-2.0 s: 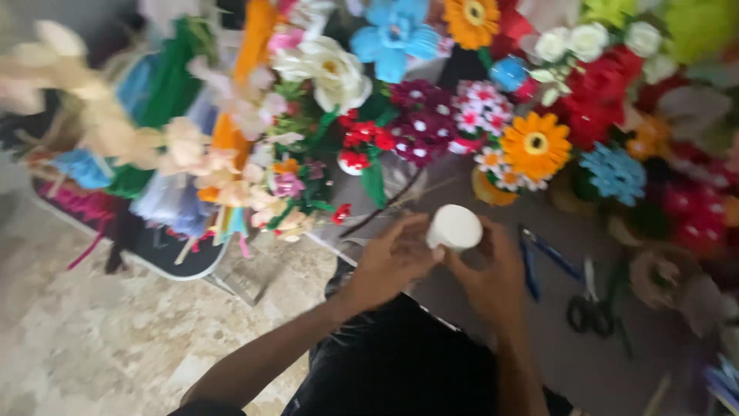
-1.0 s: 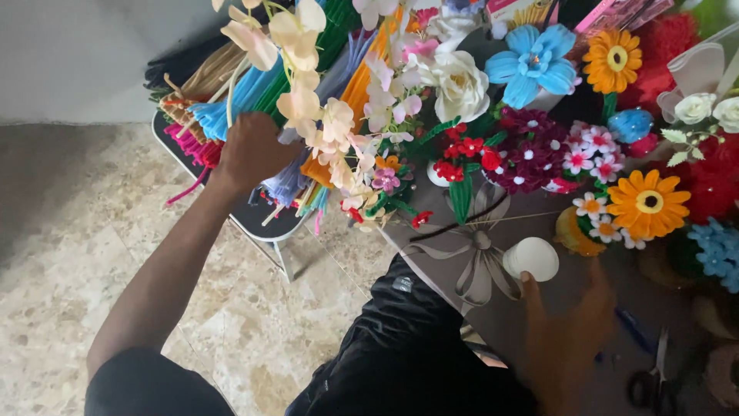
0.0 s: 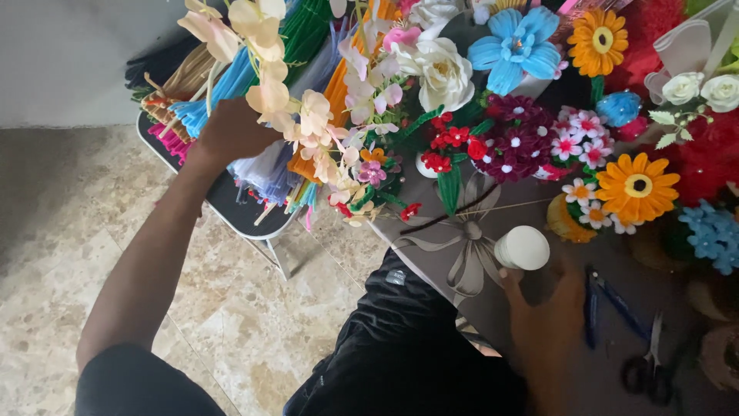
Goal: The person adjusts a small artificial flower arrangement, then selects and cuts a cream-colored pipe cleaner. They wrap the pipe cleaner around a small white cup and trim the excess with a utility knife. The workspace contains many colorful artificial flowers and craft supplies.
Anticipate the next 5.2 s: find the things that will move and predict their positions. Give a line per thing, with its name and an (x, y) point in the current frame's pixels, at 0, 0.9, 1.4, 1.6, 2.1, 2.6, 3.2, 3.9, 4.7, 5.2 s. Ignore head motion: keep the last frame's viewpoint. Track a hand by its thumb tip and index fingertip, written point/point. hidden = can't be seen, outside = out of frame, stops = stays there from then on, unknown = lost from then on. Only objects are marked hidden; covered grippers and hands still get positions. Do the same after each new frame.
bundle of cream pipe cleaners: hidden hidden hidden hidden (255, 198) (255, 198) (263, 205) (262, 206) (270, 211) (272, 212)
left hand: (288, 130)/(267, 115) (261, 151)/(241, 137) (275, 189)/(268, 140) (264, 185)/(263, 133) (249, 172)/(256, 130) (247, 173)/(255, 132) (248, 174)/(257, 132) (261, 177)/(258, 129) (306, 170)/(283, 165) (309, 168)/(281, 169)
right hand: (506, 272)/(554, 250) (321, 266)/(327, 248) (281, 207)/(282, 209) (280, 205)/(281, 210) (275, 199)/(282, 196) (271, 180)/(265, 185) (284, 185)/(285, 194) (286, 180)/(284, 198) (287, 195)/(285, 198) (287, 194)/(280, 202)

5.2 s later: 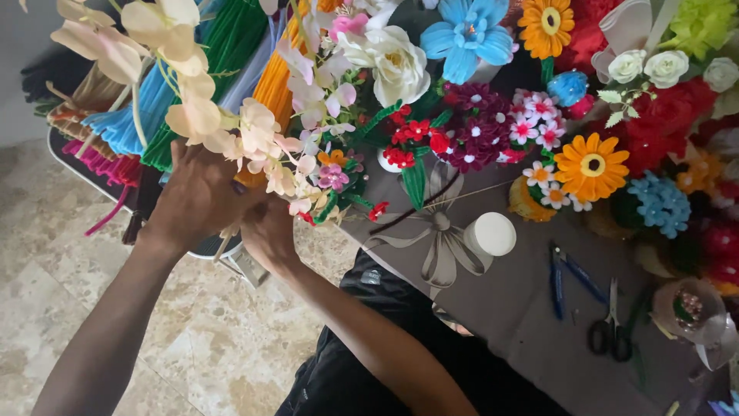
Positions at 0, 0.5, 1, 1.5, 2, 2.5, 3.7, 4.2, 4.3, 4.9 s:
bundle of cream pipe cleaners: (229, 235) (234, 232) (238, 228) (256, 248) (250, 245) (238, 251) (234, 261) (235, 256) (236, 255) (225, 273)
bundle of mixed-color pipe cleaners: (262, 202) (262, 202) (262, 202) (248, 242) (233, 284) (250, 282) (244, 297) (249, 291) (249, 291) (287, 235)
left hand: (264, 180)/(232, 184) (259, 175)/(231, 180) (265, 172)/(235, 176) (266, 171)/(235, 181) (264, 179)/(238, 179) (255, 178)/(236, 182) (261, 170)/(245, 170) (160, 185)/(145, 192) (154, 268)/(167, 277) (236, 279)/(244, 286)
right hand: (243, 208)/(237, 217) (236, 202)/(241, 222) (227, 221)/(235, 248) (243, 279)/(255, 285) (227, 240)/(236, 245) (235, 210)/(236, 226) (234, 217)/(233, 218) (240, 213)/(232, 221) (244, 213)/(234, 220) (239, 225)/(231, 240)

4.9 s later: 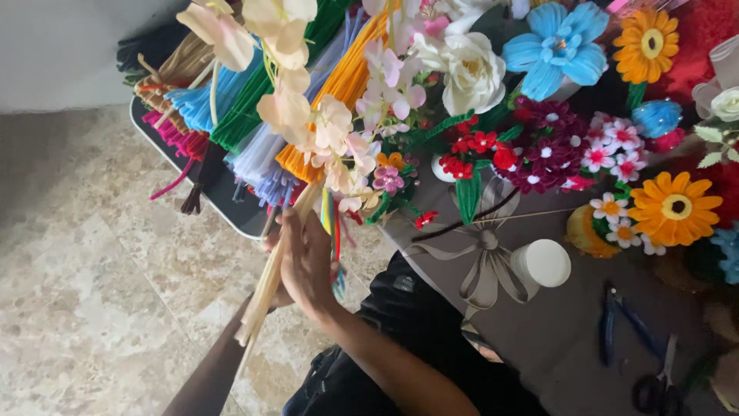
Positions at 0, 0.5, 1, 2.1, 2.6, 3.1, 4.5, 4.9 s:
small white paper cup: (542, 263) (542, 263) (542, 263) (542, 263) (542, 263) (542, 263) (544, 259) (619, 308)
bundle of cream pipe cleaners: (277, 257) (275, 293) (311, 339) (466, 357) (601, 372) (583, 351) outside outside
bundle of mixed-color pipe cleaners: (330, 225) (315, 227) (280, 240) (270, 42) (332, 55) (441, 76) stops
left hand: (275, 260)/(281, 267) (312, 254)/(311, 275) (221, 326)/(241, 307) (233, 132)/(238, 133) unknown
right hand: (290, 210)/(280, 222) (256, 294)/(262, 310) (317, 364)/(326, 372) (512, 406)/(501, 367) outside/(613, 396) (600, 396)/(588, 381) (637, 374)/(625, 359) (683, 404)/(675, 384)

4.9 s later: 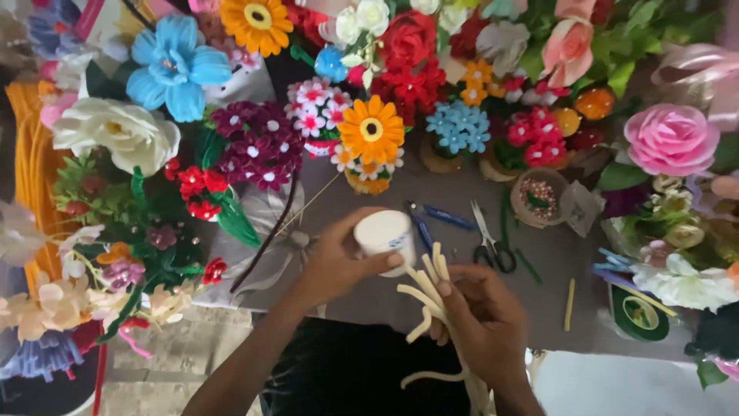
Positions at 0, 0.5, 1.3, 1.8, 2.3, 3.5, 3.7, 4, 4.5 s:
small white paper cup: (386, 239) (477, 176) (436, 185) (421, 180) (404, 176) (372, 182) (351, 184) (333, 196) (347, 247)
bundle of cream pipe cleaners: (455, 329) (493, 261) (462, 278) (447, 278) (426, 273) (391, 281) (391, 283) (388, 287) (440, 244)
left hand: (399, 255)/(395, 216) (479, 184)/(499, 151) (445, 194)/(455, 152) (429, 191)/(443, 148) (425, 174)/(431, 147) (378, 184)/(390, 144) (355, 195)/(371, 146) (335, 208)/(347, 157) (368, 269)/(349, 219)
right hand: (445, 287)/(441, 272) (497, 216)/(501, 205) (446, 221)/(451, 226) (433, 219)/(439, 220) (414, 213)/(426, 210) (384, 238)/(372, 241) (385, 263)/(364, 269) (395, 298)/(376, 299) (460, 270)/(439, 262)

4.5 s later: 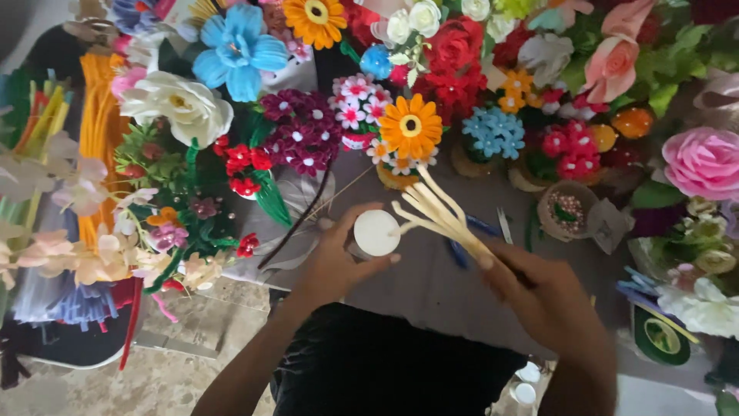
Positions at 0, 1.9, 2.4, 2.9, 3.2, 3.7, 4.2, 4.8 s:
bundle of cream pipe cleaners: (468, 239) (374, 294) (322, 316) outside outside (36, 182) (47, 160) (47, 160)
left hand: (394, 257)/(380, 208) (362, 300)/(381, 307) (337, 325)/(363, 331) outside/(105, 388) outside (18, 210)/outside outside outside
right hand: (486, 265)/(465, 257) (448, 314)/(441, 304) unknown

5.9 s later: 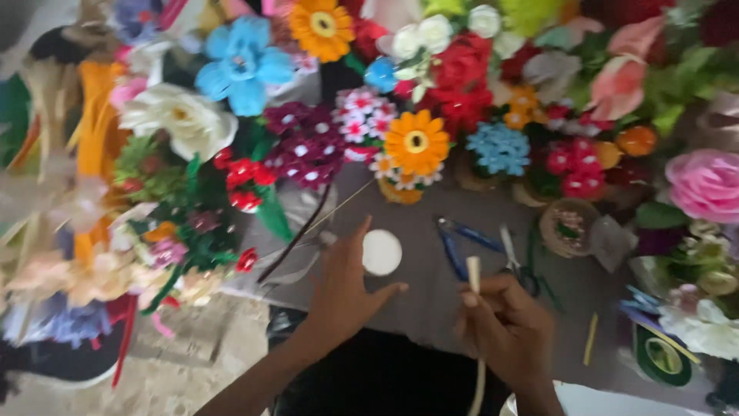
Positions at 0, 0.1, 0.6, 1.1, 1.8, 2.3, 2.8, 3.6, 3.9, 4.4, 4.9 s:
small white paper cup: (380, 253) (386, 254) (517, 202) (509, 202) (488, 206) (481, 208) (479, 207) stops
single cream pipe cleaner: (479, 352) (485, 348) (535, 309) (502, 303) (477, 296) (462, 287) (456, 288) (454, 288) (452, 291) stops
left hand: (405, 288)/(370, 225) (405, 278)/(383, 232) (521, 209)/(532, 165) (510, 193)/(519, 171) (514, 210)/(507, 197) (508, 203)/(493, 203) (501, 202)/(491, 204) (499, 207)/(490, 206) (492, 203)/(484, 200) (491, 204)/(485, 198) (497, 206)/(492, 195)
right hand: (470, 294)/(464, 297) (473, 289)/(461, 284) (566, 232)/(574, 213) (536, 224)/(538, 223) (499, 227)/(501, 228) (486, 229)/(488, 232) (483, 229)/(485, 232) (482, 230)/(484, 232) (480, 232)/(482, 234) (480, 233)/(482, 234) (509, 236)/(509, 233)

